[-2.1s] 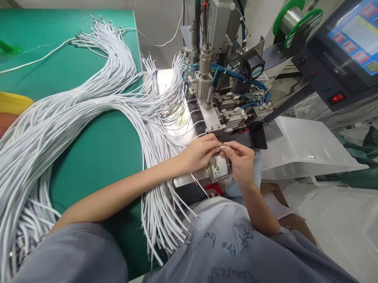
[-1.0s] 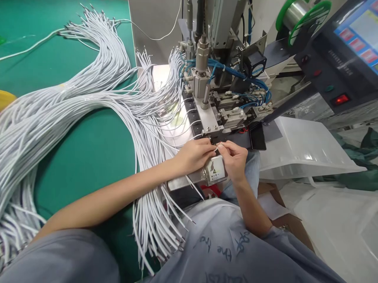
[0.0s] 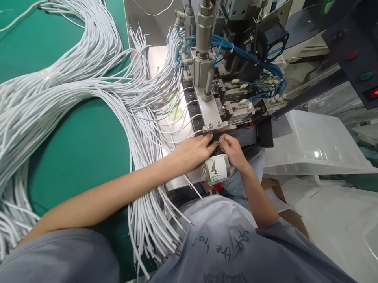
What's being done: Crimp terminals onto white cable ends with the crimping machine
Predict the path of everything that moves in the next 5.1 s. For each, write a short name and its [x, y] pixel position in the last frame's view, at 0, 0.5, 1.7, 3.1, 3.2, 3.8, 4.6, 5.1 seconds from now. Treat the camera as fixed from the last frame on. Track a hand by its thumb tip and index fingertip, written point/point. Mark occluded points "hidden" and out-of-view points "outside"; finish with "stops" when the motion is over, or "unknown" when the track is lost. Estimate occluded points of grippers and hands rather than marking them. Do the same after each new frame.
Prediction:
white cable: [214, 141] [206, 140] [190, 139] hidden hidden hidden hidden hidden
white cable: hidden hidden [224, 165] [222, 152] [221, 152] [215, 143] [210, 144] [195, 136]
left hand: [206, 148]/[213, 143] [193, 145]/[195, 149] [224, 158]/[226, 158] [213, 150]/[216, 152] [217, 151]/[217, 153] [203, 149]/[209, 146] [194, 152]/[196, 156] [190, 160]/[192, 166]
right hand: [219, 139]/[222, 146] [235, 144]/[232, 152] [228, 162]/[229, 159] [225, 150]/[226, 162] [226, 147]/[224, 158] [222, 141]/[220, 145] [219, 137]/[222, 145] [239, 171]/[236, 176]

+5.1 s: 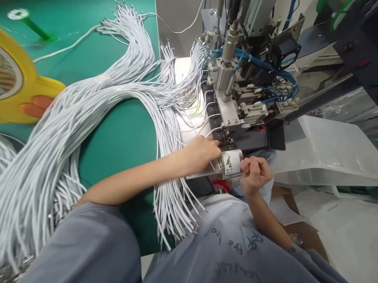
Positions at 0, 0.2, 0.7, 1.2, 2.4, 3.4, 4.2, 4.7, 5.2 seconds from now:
white cable: [214, 167] [215, 164] [238, 142] [235, 138] [232, 139] [227, 140] [213, 132] stops
left hand: [207, 152]/[208, 158] [209, 155]/[209, 159] [235, 142]/[237, 147] [231, 138]/[233, 141] [222, 140]/[227, 138] [217, 143]/[214, 146] unknown
right hand: [253, 162]/[249, 167] [255, 157]/[251, 164] [240, 142]/[237, 140] [237, 140]/[232, 141] [240, 139]/[235, 140] [233, 135]/[235, 142] unknown

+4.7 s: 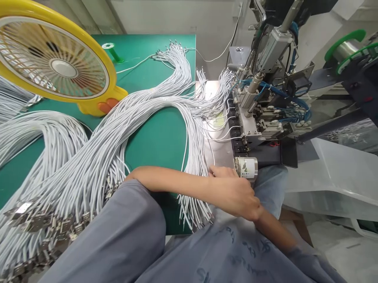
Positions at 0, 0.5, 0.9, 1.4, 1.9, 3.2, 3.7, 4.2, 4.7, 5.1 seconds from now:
white cable: hidden [225, 187] [257, 162] [260, 153] [258, 153] [252, 148] [249, 147] stops
left hand: [271, 187]/[260, 188] [262, 175]/[262, 171] [255, 155]/[261, 155] [255, 151]/[262, 151] [256, 153]/[258, 156] [244, 149]/[244, 153] [240, 148]/[243, 150] stops

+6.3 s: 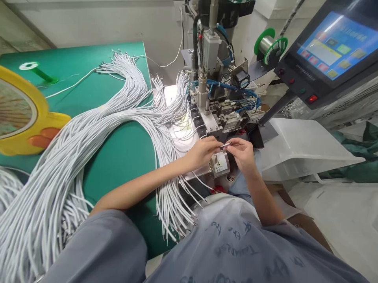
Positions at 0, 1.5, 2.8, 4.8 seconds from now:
white cable: [224, 145] [220, 145] [216, 144] [195, 145]
bunch of white cables: [175, 108] [175, 108] [175, 108] [166, 100]
left hand: [221, 148]/[224, 147] [215, 145]/[215, 149] [209, 147]/[215, 145] [185, 90]/[182, 88]
right hand: [226, 146]/[227, 144] [222, 143]/[223, 151] [218, 140]/[221, 145] [214, 153]/[214, 157]

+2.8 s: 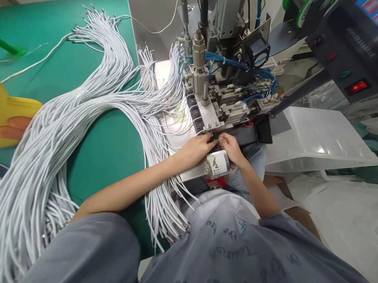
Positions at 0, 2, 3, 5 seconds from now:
white cable: [216, 141] [190, 142] hidden hidden
bunch of white cables: [168, 89] [154, 82] [147, 85] [152, 84]
left hand: [207, 146]/[214, 143] [179, 69]/[176, 65] [169, 101]/[171, 83] [207, 159]/[211, 160]
right hand: [218, 137]/[221, 143] [212, 154]/[212, 158] [179, 180]/[172, 168] unknown

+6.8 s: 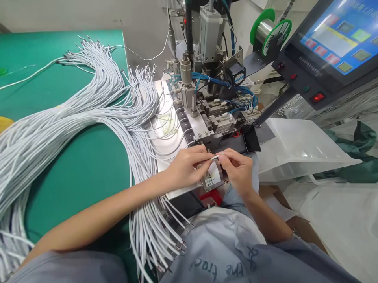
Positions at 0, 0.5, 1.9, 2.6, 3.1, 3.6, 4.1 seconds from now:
white cable: [215, 158] [210, 159] [205, 150] [203, 150] [198, 154] [176, 157] [176, 157]
left hand: [212, 160]/[218, 161] [212, 160]/[216, 163] [195, 157]/[201, 154] [198, 156]/[206, 153] [190, 157]/[191, 161] [201, 161]/[203, 164] [231, 193]/[232, 189]
right hand: [220, 156]/[215, 160] [219, 155]/[215, 160] [212, 148]/[211, 151] [209, 147]/[213, 153] [218, 148]/[219, 155] [190, 206]/[191, 214] unknown

